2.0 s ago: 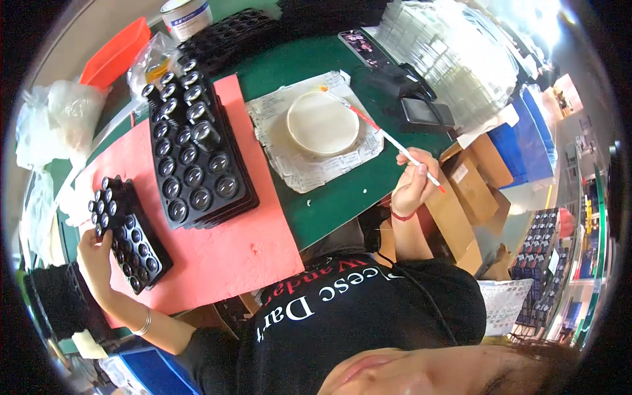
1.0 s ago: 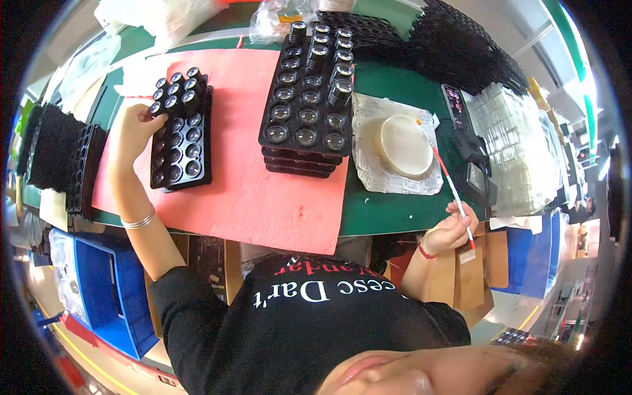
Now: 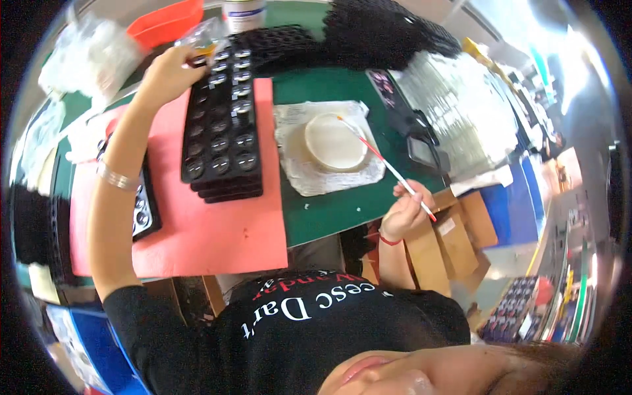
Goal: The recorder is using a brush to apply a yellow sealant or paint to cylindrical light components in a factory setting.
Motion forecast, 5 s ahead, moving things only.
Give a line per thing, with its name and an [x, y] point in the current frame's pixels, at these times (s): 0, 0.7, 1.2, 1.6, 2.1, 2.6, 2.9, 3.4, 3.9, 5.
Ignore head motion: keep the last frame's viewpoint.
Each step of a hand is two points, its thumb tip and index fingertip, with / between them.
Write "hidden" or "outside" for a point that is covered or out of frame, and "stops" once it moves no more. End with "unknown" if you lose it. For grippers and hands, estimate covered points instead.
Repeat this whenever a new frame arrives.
red and white paintbrush: [385, 162] [398, 169] [413, 175] [412, 171] [400, 161] [401, 185] [404, 176] [373, 205] [373, 206] [372, 211]
black cylindrical lens component: [199, 62] [283, 231] [283, 221] [285, 219] [285, 213] [284, 208] stops
left hand: [201, 70]/[197, 58] [276, 240]/[293, 222] [279, 232]/[284, 212] [280, 229]/[283, 209] [283, 227]/[280, 209] [284, 221]/[280, 211] [285, 221]/[281, 211] [285, 217]/[283, 206] stops
right hand: [422, 194]/[412, 181] [439, 197]/[426, 186] [454, 204]/[443, 189] [440, 183]/[429, 174] [466, 172]/[447, 166] [456, 186]/[446, 183] [454, 183]/[443, 180] [440, 191]/[426, 194] [436, 194]/[421, 197] [444, 206]/[431, 209]

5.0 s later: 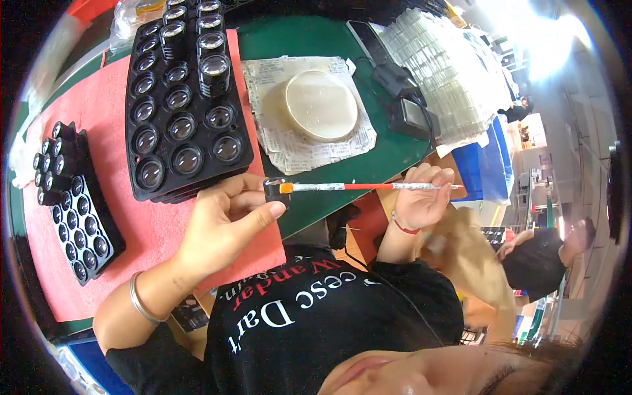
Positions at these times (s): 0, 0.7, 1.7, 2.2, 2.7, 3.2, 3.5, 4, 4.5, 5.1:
red and white paintbrush: [370, 186] [382, 131] [386, 135] [395, 130] [390, 128] [376, 137] [398, 139] [396, 141] [398, 136] [386, 123]
black cylindrical lens component: [276, 192] [279, 198] [75, 242] [29, 252] [66, 200] hidden hidden hidden hidden hidden
black cylindrical lens component: [174, 38] [174, 38] [174, 38] [174, 38] [174, 38] hidden hidden hidden hidden [143, 22]
left hand: [280, 208]/[275, 191] [263, 218]/[261, 194] [60, 314]/[37, 291] [39, 248]/[30, 243] [77, 202]/[61, 192] [72, 170]/[72, 149] [175, 62]/[183, 48] [117, 83]/[118, 64] [94, 123]/[94, 95] [163, 38]/[147, 14]
right hand: [451, 184]/[436, 185] [432, 175]/[420, 159] [425, 177]/[411, 160] [437, 181]/[427, 163] [437, 176]/[424, 162] [416, 176]/[405, 164] [414, 166]/[401, 153] [415, 168]/[401, 154] [432, 179]/[418, 159] [429, 162]/[414, 147]

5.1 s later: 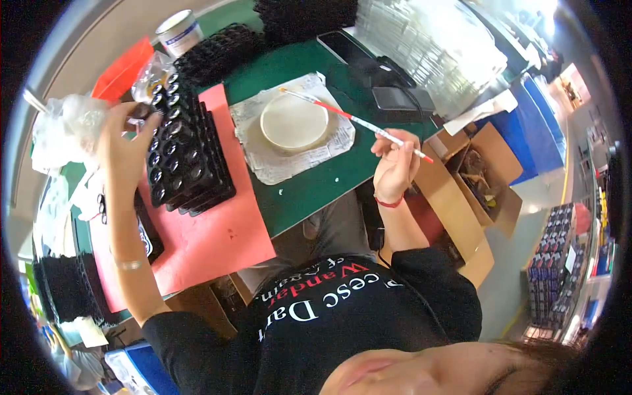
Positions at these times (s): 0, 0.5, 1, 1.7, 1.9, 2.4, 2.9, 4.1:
red and white paintbrush: [355, 119] [375, 117] [363, 134] [365, 169] [358, 179] [355, 176] [357, 129] [357, 126]
black cylindrical lens component: [141, 114] [269, 212] [265, 205] [260, 199] [259, 198] [257, 194] [256, 231] [116, 223]
left hand: [155, 119]/[141, 109] [268, 223]/[269, 202] [269, 221]/[270, 195] [267, 213]/[263, 202] [266, 211]/[264, 201] [262, 209]/[265, 197] [259, 242]/[250, 216] [125, 226]/[116, 226]
right hand: [414, 145]/[395, 134] [406, 124]/[398, 123] [393, 136]/[382, 131] [451, 155]/[428, 156] [438, 159]/[417, 164] [428, 161]/[411, 164] [421, 152]/[405, 145] [422, 154]/[401, 146]

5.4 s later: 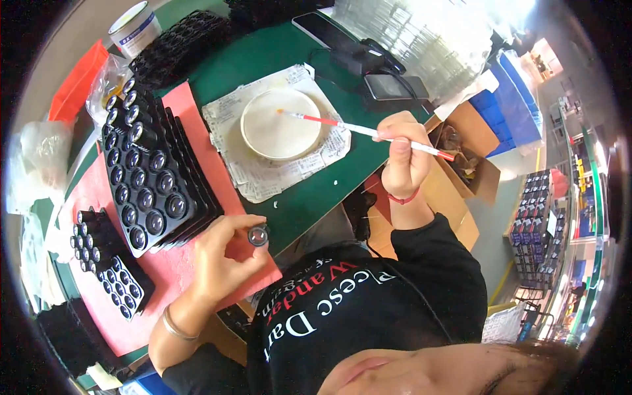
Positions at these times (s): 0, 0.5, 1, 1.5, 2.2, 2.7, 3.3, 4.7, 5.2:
red and white paintbrush: [360, 129] [358, 159] [349, 176] [360, 131] [349, 119] [350, 118] [344, 121] [361, 139] [339, 183]
black cylindrical lens component: [258, 236] [251, 215] [253, 217] [262, 224] [95, 277] [93, 274] hidden [91, 280] [91, 280]
black cylindrical lens component: [116, 119] [116, 119] [116, 119] [116, 119] [116, 119] [116, 119] [102, 131] [250, 222] [247, 220]
left hand: [260, 247]/[255, 223] [256, 230]/[248, 217] [255, 233]/[251, 218] [261, 250]/[250, 222] [99, 282]/[90, 281] [101, 278]/[93, 278] [120, 129]/[102, 118] [254, 237]/[247, 222] [250, 234]/[244, 223]
right hand: [395, 133]/[385, 132] [448, 137]/[428, 138] [433, 150]/[413, 153] [427, 142]/[408, 136] [420, 139]/[399, 133] [418, 139]/[399, 134] [411, 140]/[394, 133] [439, 137]/[422, 135] [419, 157]/[403, 162]

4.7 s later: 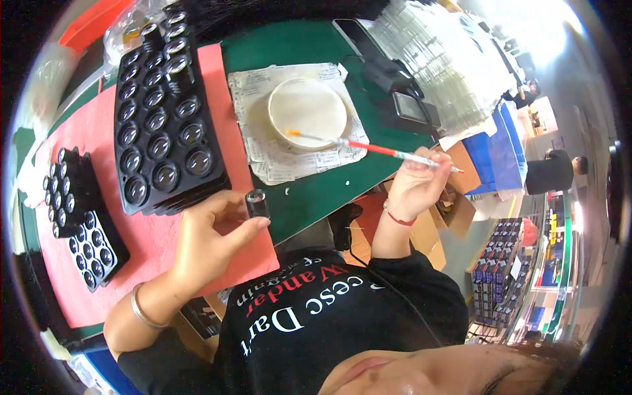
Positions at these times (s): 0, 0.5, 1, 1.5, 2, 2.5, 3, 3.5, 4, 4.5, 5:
red and white paintbrush: [380, 150] [353, 185] [367, 168] [376, 130] [374, 130] [368, 128] [374, 125] [378, 112] [383, 111] [391, 107] [401, 120]
black cylindrical lens component: [257, 204] [254, 201] [254, 202] [78, 241] [82, 218] [87, 206] [92, 195] [98, 184] [98, 184] hidden hidden
black cylindrical lens component: [180, 74] [180, 74] [180, 74] [180, 74] [180, 74] [180, 74] [189, 67] [199, 52] hidden hidden hidden
left hand: [262, 221]/[255, 204] [260, 216]/[252, 203] [258, 220]/[256, 196] [92, 248]/[75, 240] [89, 224]/[76, 225] [125, 142]/[103, 127] [193, 82]/[165, 76] [189, 78]/[179, 71] [182, 79]/[172, 71] [250, 117]/[238, 94] [293, 202]/[284, 184]
right hand: [451, 165]/[437, 160] [433, 177]/[417, 179] [436, 176]/[419, 172] [435, 167]/[420, 159] [434, 166]/[418, 159] [427, 166]/[413, 153] [425, 155]/[412, 148] [431, 148]/[415, 135] [435, 148]/[418, 130] [439, 143]/[424, 125] [440, 143]/[428, 124]

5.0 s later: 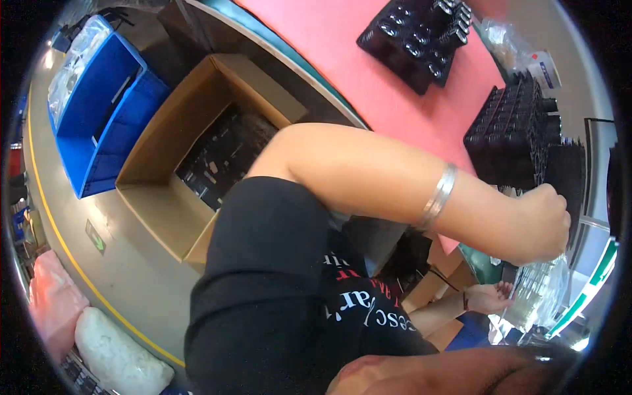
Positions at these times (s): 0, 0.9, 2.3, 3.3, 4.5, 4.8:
red and white paintbrush: [519, 273] [521, 297] [533, 314] [525, 304] [517, 312] [509, 309]
left hand: [532, 246]/[537, 237] [475, 203]/[474, 182] [486, 341]/[480, 331] [479, 331]/[470, 325] [472, 333]/[463, 330] [470, 331]/[460, 327]
right hand: [512, 304]/[516, 290] [496, 319]/[509, 311] [288, 285]/[276, 267] [341, 153]/[284, 176] [306, 272]/[285, 253] [368, 216]/[367, 210]

